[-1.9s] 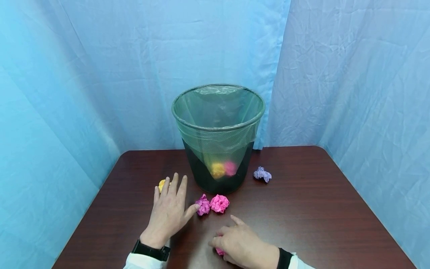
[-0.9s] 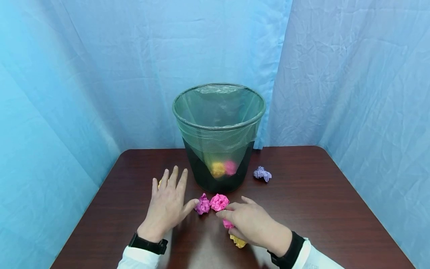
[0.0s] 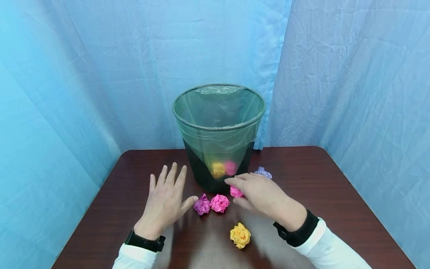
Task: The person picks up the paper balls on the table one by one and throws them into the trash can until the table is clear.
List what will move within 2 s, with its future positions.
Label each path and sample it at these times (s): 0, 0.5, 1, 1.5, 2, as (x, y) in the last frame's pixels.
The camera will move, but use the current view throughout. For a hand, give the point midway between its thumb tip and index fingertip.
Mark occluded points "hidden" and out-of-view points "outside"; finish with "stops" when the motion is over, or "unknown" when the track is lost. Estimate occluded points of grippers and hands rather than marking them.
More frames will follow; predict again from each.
pink paper ball: (236, 191) (243, 171) (248, 155) (251, 135) hidden
right hand: (231, 191) (236, 172) (240, 154) (244, 136) unknown

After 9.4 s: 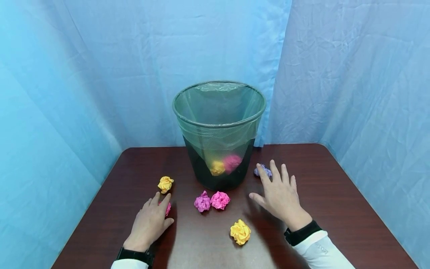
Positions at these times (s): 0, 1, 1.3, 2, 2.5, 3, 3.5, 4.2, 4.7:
pink paper ball: (167, 208) (168, 209) (167, 209) (168, 204) (170, 193) (170, 179) (168, 163) (169, 139) (172, 121)
left hand: (173, 207) (171, 207) (171, 207) (173, 202) (176, 192) (175, 178) (172, 163) (173, 138) (178, 122)
right hand: (255, 180) (253, 185) (253, 186) (252, 186) (253, 182) (254, 179) (254, 175) (255, 168) (255, 167)

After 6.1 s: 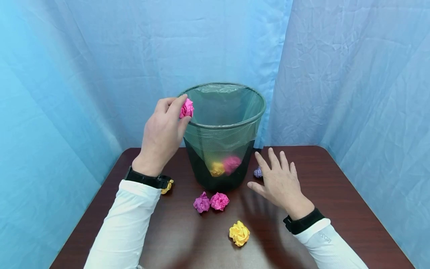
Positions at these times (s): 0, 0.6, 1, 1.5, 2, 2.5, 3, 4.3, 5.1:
pink paper ball: (186, 108) (183, 107) (185, 106) (187, 105) (188, 105) (215, 157) stops
left hand: (190, 107) (187, 105) (189, 105) (189, 104) (190, 104) (189, 103) (187, 104) (175, 134) (181, 163)

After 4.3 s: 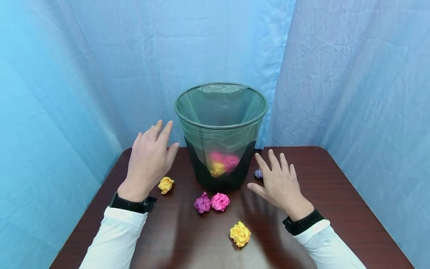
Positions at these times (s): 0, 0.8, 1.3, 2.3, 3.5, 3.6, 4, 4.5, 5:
left hand: (176, 134) (182, 163) (187, 174) (190, 186) (188, 188) unknown

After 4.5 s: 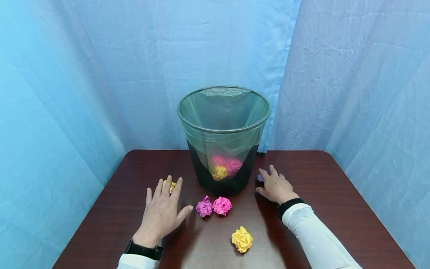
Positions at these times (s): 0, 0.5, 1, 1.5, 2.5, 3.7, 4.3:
lavender paper ball: (261, 177) (261, 177) (263, 180) (264, 183) (266, 182) (270, 154) (281, 133)
right hand: (260, 179) (261, 181) (263, 184) (266, 184) (267, 182) (268, 153) (279, 130)

